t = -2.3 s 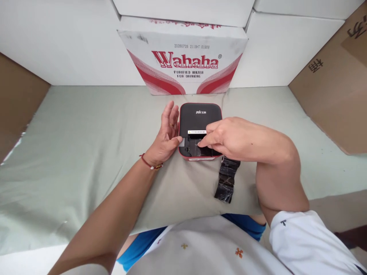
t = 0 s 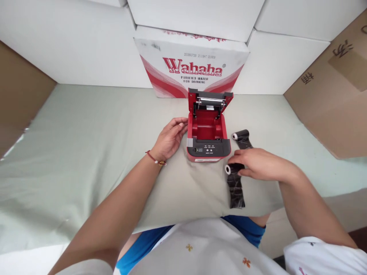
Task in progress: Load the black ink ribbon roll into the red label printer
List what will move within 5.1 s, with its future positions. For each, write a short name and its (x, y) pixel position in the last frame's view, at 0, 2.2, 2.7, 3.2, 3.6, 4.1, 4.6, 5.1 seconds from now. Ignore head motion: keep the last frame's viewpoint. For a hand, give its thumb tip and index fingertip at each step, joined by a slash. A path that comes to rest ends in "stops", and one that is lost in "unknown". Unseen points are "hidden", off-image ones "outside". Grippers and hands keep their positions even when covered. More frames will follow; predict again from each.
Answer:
black ink ribbon roll with crinkled tail: (235, 169) hidden hidden (205, 137) (207, 131) (209, 130) (233, 129) (232, 125)
left hand: (186, 122)/(186, 121) (208, 157)/(217, 153) (192, 143)/(182, 110) (192, 144)/(182, 111) (192, 143)/(187, 116) (189, 136)/(187, 117) (186, 129)/(187, 122) (188, 130)/(187, 123)
right hand: (241, 171)/(228, 167) (220, 132)/(216, 144) unknown

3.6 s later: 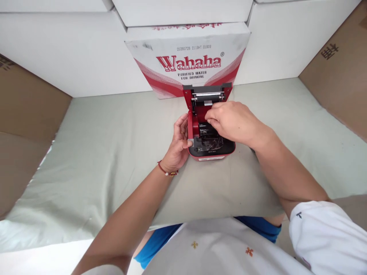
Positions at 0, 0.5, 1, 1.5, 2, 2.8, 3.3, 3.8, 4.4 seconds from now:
black ink ribbon roll with long tail: (248, 128) (248, 128) (248, 128) (249, 131) (241, 138) (208, 122) (207, 125) (207, 126) (207, 130)
black ink ribbon roll with crinkled tail: (209, 128) (210, 128) (237, 124) (234, 120) (234, 120) hidden hidden (239, 121) (242, 122)
left hand: (193, 143)/(188, 115) (189, 136)/(188, 116) (187, 129)/(188, 121) (189, 129)/(188, 122) (188, 129)/(188, 122) (210, 168)/(210, 147) (210, 161)/(209, 152) (209, 159)/(209, 152) (209, 158)/(205, 153)
right hand: (212, 119)/(209, 124) (216, 130)/(207, 127) (239, 127)/(236, 128) (252, 131)/(248, 129) (241, 140)/(236, 140) (209, 120)/(203, 119) (223, 118)/(216, 124) (247, 113)/(254, 117) (222, 113)/(209, 116)

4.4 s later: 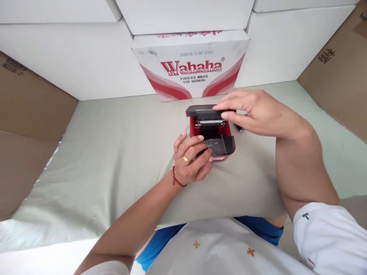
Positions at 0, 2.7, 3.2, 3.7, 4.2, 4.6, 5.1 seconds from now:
black ink ribbon roll with long tail: (209, 131) hidden (210, 127) (209, 129) (247, 130) (235, 162) (235, 162)
black ink ribbon roll with crinkled tail: (240, 127) (240, 127) (240, 127) (240, 127) (240, 127) (238, 120) (257, 95)
left hand: (210, 158)/(206, 153) (195, 141)/(184, 110) (183, 128)/(187, 115) (188, 129)/(191, 119) stops
right hand: (223, 114)/(210, 118) (230, 148)/(231, 159) (217, 122)/(213, 128) (217, 128)/(213, 127) (250, 131)/(245, 129) (233, 128)/(240, 122) (252, 101)/(249, 101)

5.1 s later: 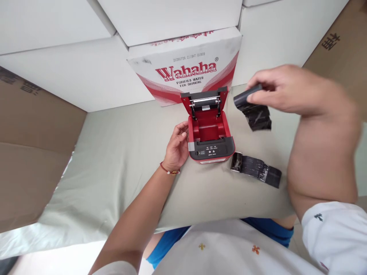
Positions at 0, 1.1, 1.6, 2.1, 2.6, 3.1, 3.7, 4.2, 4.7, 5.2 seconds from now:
black ink ribbon roll with crinkled tail: (248, 95) (207, 126) (205, 125) (207, 132) (207, 130) hidden hidden hidden (209, 132) (225, 119)
left hand: (186, 132)/(188, 124) (190, 150)/(188, 131) (205, 158)/(207, 153) (216, 163)/(223, 153) (215, 156)/(227, 155) (218, 155)/(225, 156) (194, 145)/(188, 128) (194, 145)/(178, 113) (195, 145)/(189, 117) (196, 145)/(191, 117)
right hand: (247, 99)/(245, 100) (208, 123)/(209, 120) (207, 122)/(204, 119) (208, 126)/(205, 127) (207, 109)/(198, 101) (222, 141)/(211, 144) (232, 155)/(206, 155) (233, 158)/(215, 159) (215, 128)/(211, 130) (219, 125)/(222, 124)

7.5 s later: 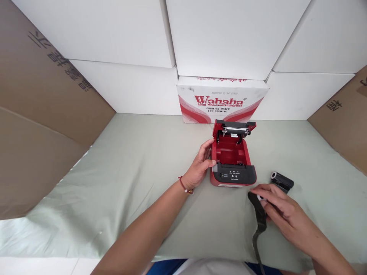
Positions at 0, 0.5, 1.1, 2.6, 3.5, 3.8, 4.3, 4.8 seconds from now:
black ink ribbon roll with long tail: (261, 198) (268, 200) (238, 160) (227, 155) hidden hidden hidden (228, 153)
left hand: (217, 161)/(215, 140) (217, 162)/(215, 140) (217, 162)/(215, 140) (228, 186)/(239, 182) (230, 185)/(240, 184) (231, 185)/(240, 186) (216, 164)/(207, 138) (220, 165)/(211, 135)
right hand: (261, 200)/(248, 192) (269, 200)/(260, 193) (239, 161)/(233, 157) (242, 180)/(232, 173) (246, 173)/(237, 153) (242, 170)/(232, 161) (243, 176)/(234, 168) (242, 172)/(234, 171)

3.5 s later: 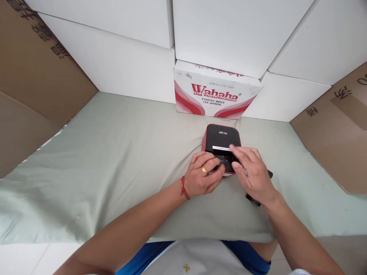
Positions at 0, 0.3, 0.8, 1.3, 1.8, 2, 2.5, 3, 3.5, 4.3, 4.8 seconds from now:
black ink ribbon roll with long tail: hidden hidden hidden (220, 145) (221, 145) (231, 142) (242, 179) stops
black ink ribbon roll with crinkled tail: (265, 177) (265, 177) (265, 177) (265, 177) (265, 177) (265, 177) (262, 175) (265, 174) (235, 150) (213, 151) (219, 149)
left hand: (219, 174)/(228, 173) (220, 174)/(228, 174) (207, 153)/(200, 128) (211, 155)/(204, 126) (211, 155)/(209, 129) (211, 154)/(209, 129) (210, 154)/(209, 129) (209, 154)/(209, 129) (209, 155)/(209, 130) (210, 154)/(210, 129) (206, 150)/(206, 138)
right hand: (235, 163)/(229, 144) (231, 160)/(223, 152) (232, 166)/(225, 157) (231, 161)/(224, 160) (222, 146)/(221, 144) (231, 148)/(231, 144) (258, 164)/(256, 160) (268, 177)/(264, 171) (238, 153)/(235, 143) (224, 153)/(219, 151) (231, 181)/(224, 166)

